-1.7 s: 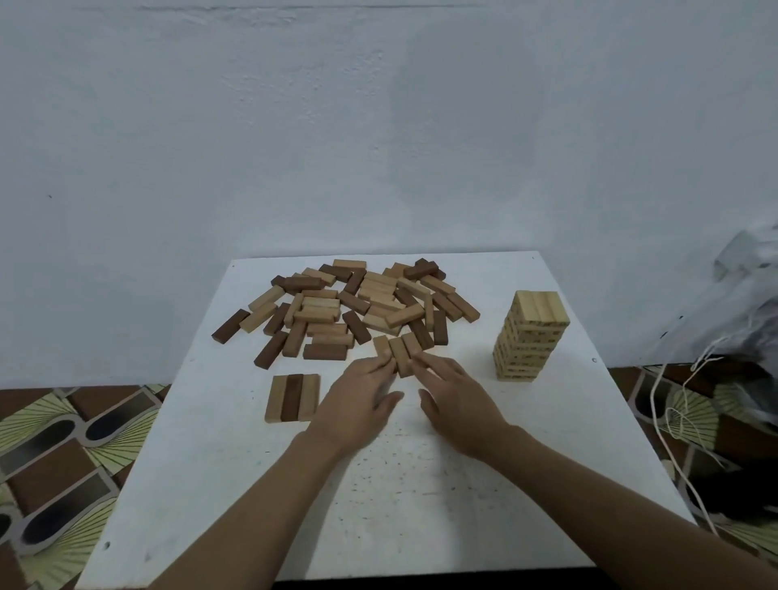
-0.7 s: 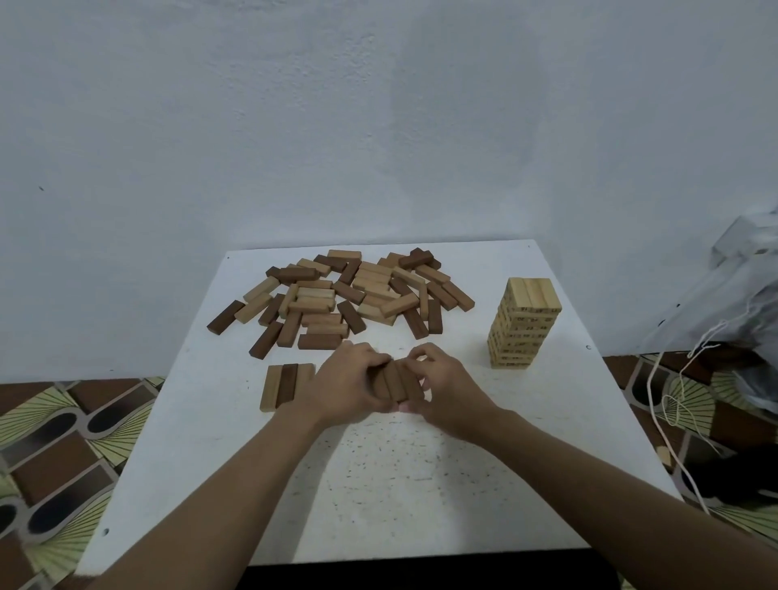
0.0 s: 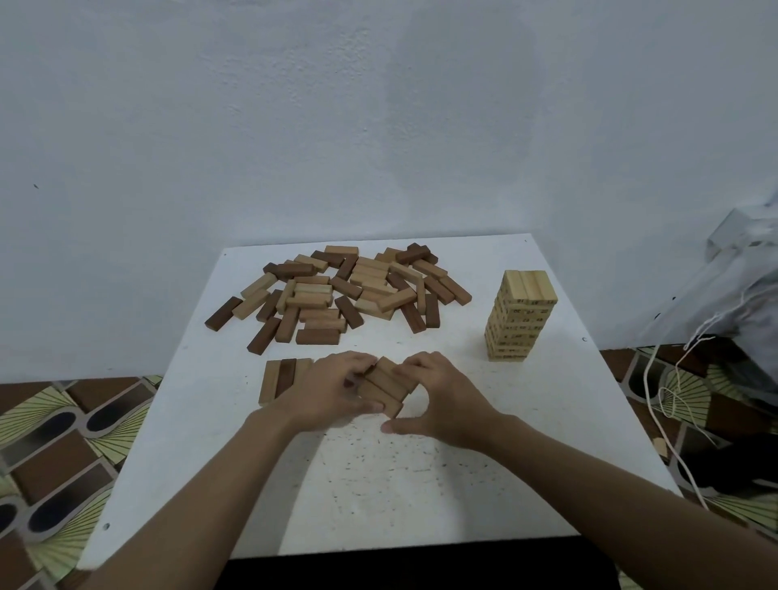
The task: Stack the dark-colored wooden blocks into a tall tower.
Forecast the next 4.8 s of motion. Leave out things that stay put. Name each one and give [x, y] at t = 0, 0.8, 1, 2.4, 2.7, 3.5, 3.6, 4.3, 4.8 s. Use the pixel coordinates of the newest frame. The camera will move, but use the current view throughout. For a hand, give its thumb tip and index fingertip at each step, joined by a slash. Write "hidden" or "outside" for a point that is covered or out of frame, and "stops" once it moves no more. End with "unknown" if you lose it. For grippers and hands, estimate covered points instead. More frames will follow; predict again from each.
three light wooden blocks: [385, 384] [387, 382] [386, 383] [384, 382] [342, 371] [284, 375] stops
left hand: [383, 405]/[381, 371] [386, 407]/[357, 360] [372, 408]/[356, 365] [379, 410]/[373, 376] [333, 402]/[345, 352] [274, 409]/[279, 340] [271, 411]/[276, 343] [272, 409]/[260, 366] [258, 403]/[259, 369]
right hand: [383, 421]/[390, 364] [399, 413]/[411, 358] [397, 413]/[408, 360] [391, 409]/[389, 355] [351, 393]/[351, 338] [289, 399]/[296, 345] [288, 399]/[297, 344] [287, 415]/[308, 358] [288, 413]/[309, 357]

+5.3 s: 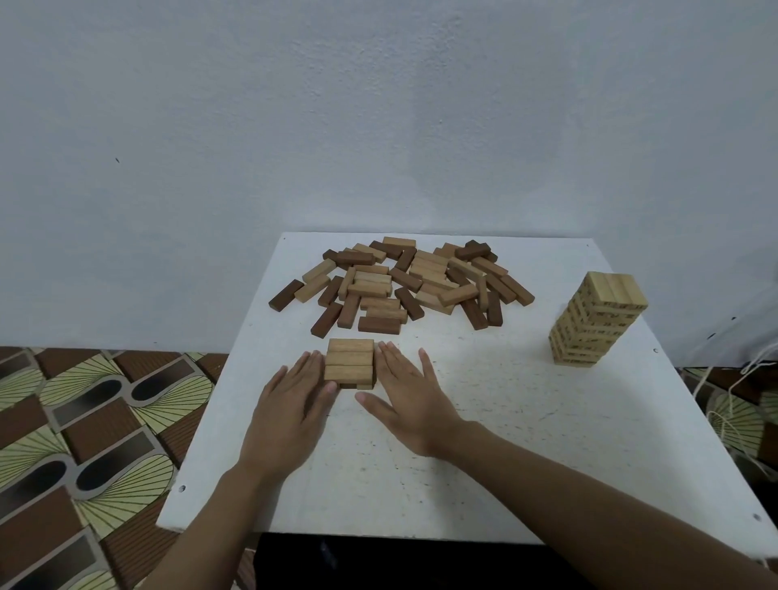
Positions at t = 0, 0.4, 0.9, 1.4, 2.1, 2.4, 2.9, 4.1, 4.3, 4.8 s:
three brown wooden blocks: [382, 315] [382, 315] [382, 315] [382, 315] [382, 315] [384, 316] [425, 352] [445, 372] [450, 370] [458, 374]
left hand: [331, 379]/[324, 348] [341, 398]/[332, 320] [342, 390]/[347, 324] [343, 387]/[349, 325] [365, 354]/[362, 319] [380, 327]/[391, 331] [425, 357]/[440, 366] [403, 337]/[424, 331] [434, 356]/[459, 351] [456, 386]/[468, 362]
right hand: [358, 389]/[373, 343] [355, 393]/[367, 324] [353, 392]/[355, 332] [353, 391]/[358, 337] [391, 357]/[386, 326] [421, 341]/[399, 306] [448, 349]/[431, 336] [489, 394]/[463, 361] [486, 392]/[464, 365] [469, 396]/[469, 369]

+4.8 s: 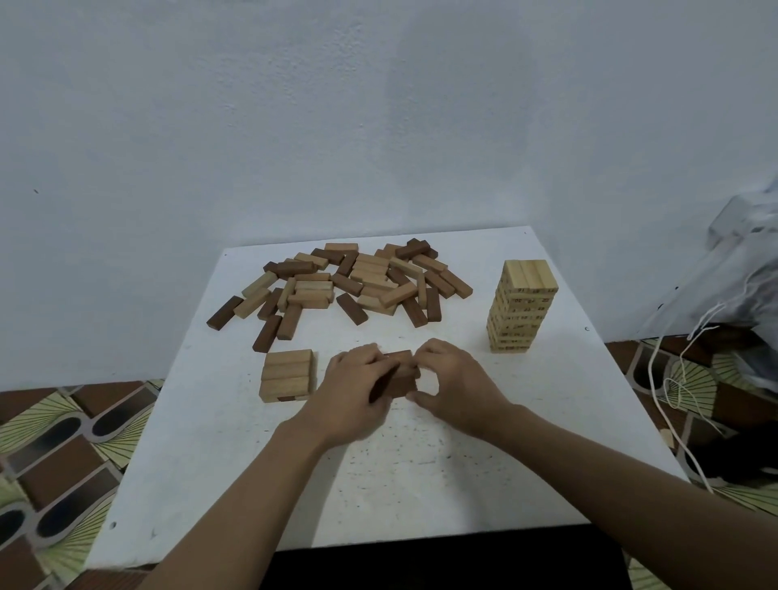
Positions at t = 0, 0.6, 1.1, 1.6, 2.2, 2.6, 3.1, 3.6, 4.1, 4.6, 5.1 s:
three brown wooden blocks: [397, 373] [397, 377] [396, 377] [386, 373] [279, 359] [281, 365] stops
three dark brown wooden blocks: hidden hidden hidden hidden hidden hidden hidden hidden hidden [343, 308] [374, 343]
left hand: [393, 386]/[405, 360] [401, 412]/[394, 370] [398, 404]/[391, 358] [393, 403]/[382, 343] [271, 391]/[280, 330] [277, 397]/[286, 338] [278, 405]/[283, 334] [278, 402]/[285, 335] [269, 318]/[281, 316] [315, 318]/[316, 339] [360, 352]/[377, 359]
right hand: [405, 395]/[404, 367] [414, 408]/[409, 347] [403, 399]/[399, 356] [387, 402]/[384, 354] [280, 384]/[282, 340] [282, 389]/[295, 354] [288, 397]/[301, 333] [289, 396]/[303, 340] [324, 362]/[327, 320] [368, 338]/[352, 314] [406, 360]/[377, 343]

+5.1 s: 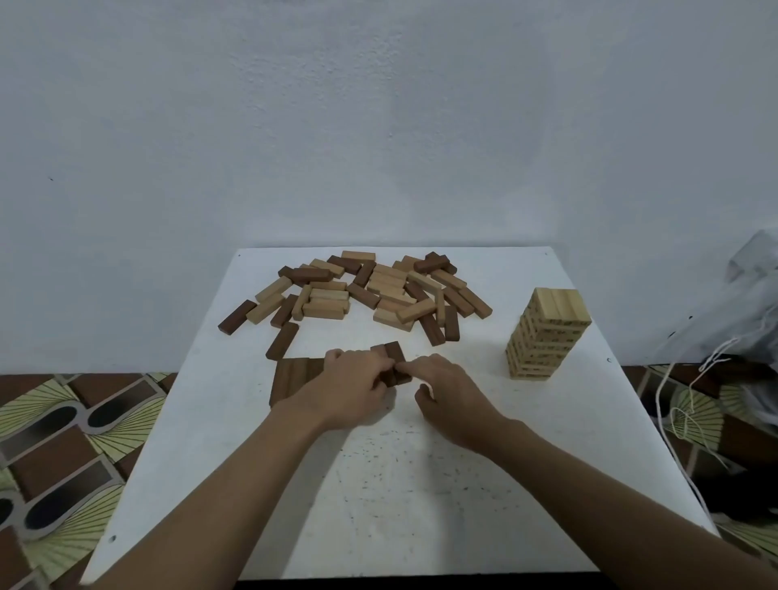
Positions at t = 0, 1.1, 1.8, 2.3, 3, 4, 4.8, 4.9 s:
three dark brown wooden blocks: [391, 362] [406, 375] [412, 380] [411, 386] [416, 398] stops
left hand: [378, 371]/[394, 379] [400, 408]/[407, 378] [429, 404]/[407, 389] [386, 396]/[384, 356] [405, 416]/[385, 375] [394, 422]/[381, 388] [410, 423]/[402, 365] [410, 424]/[404, 368]
right hand: [423, 382]/[394, 362] [427, 391]/[415, 381] [431, 385]/[421, 375] [409, 418]/[424, 358] [421, 424]/[422, 358] [431, 418]/[433, 372] [418, 419]/[419, 371] [419, 422]/[418, 377]

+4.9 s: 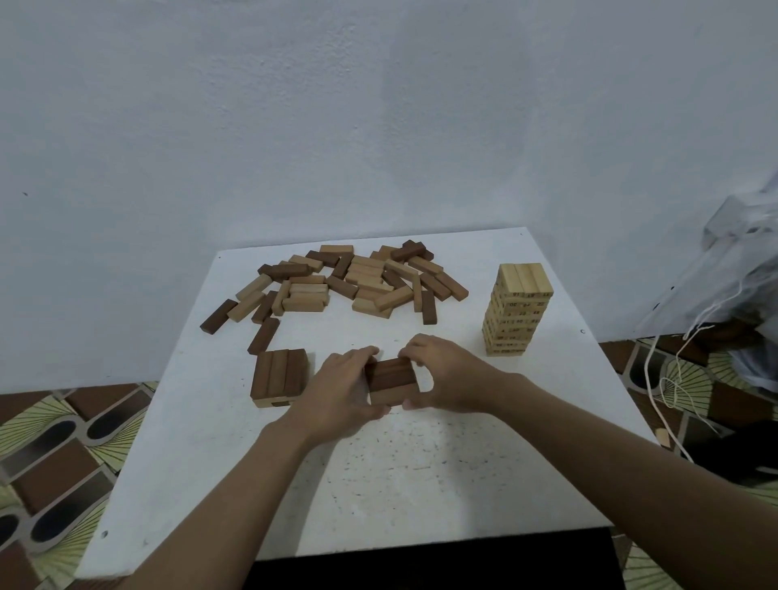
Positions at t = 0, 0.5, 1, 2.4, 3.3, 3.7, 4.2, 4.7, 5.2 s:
three dark brown wooden blocks: [391, 380] [365, 369] [267, 363] [265, 367] [263, 369] [261, 370] [254, 372] [254, 372] [269, 367]
left hand: [390, 405]/[382, 353] [362, 396]/[363, 340] [268, 386]/[276, 333] [276, 401]/[281, 334] [284, 406]/[286, 353] [285, 415]/[283, 336] [214, 371]/[265, 349] [227, 370]/[263, 359] [238, 331]/[254, 324]
right hand: [398, 403]/[396, 361] [373, 399]/[375, 354] [280, 385]/[300, 348] [281, 398]/[291, 352] [282, 404]/[292, 360] [278, 410]/[293, 342] [273, 389]/[305, 336] [275, 390]/[303, 339] [346, 349]/[341, 334]

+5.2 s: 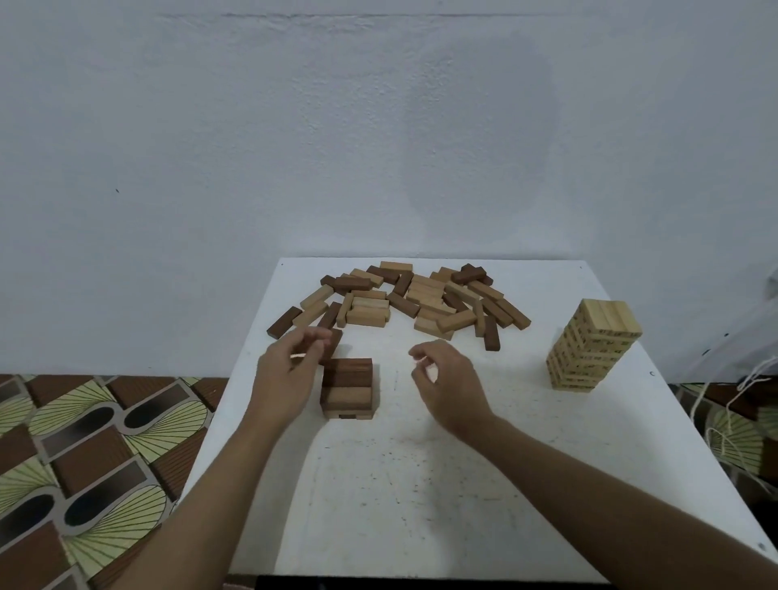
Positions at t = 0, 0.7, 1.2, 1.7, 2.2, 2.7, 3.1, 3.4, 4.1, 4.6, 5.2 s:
three tan and brown wooden blocks: hidden [399, 323] [410, 342] [441, 378] [451, 384] [458, 391] [454, 403] [457, 409] stops
left hand: [319, 340]/[334, 335] [403, 354]/[408, 354] [406, 351]/[408, 362] [426, 380]/[453, 381] [441, 411]/[450, 390] [444, 410]/[456, 389] [433, 411]/[445, 411] [446, 424]/[450, 411] [452, 442]/[449, 398] [458, 443]/[457, 398] [459, 440]/[456, 397]
right hand: [416, 367]/[411, 352] [461, 357]/[446, 321] [467, 363]/[458, 329] [478, 363]/[452, 336] [463, 374]/[454, 363] [458, 400]/[459, 391] [481, 408]/[454, 391] [454, 431]/[448, 386] [464, 429]/[460, 378] [458, 446]/[452, 389] [462, 443]/[455, 393]

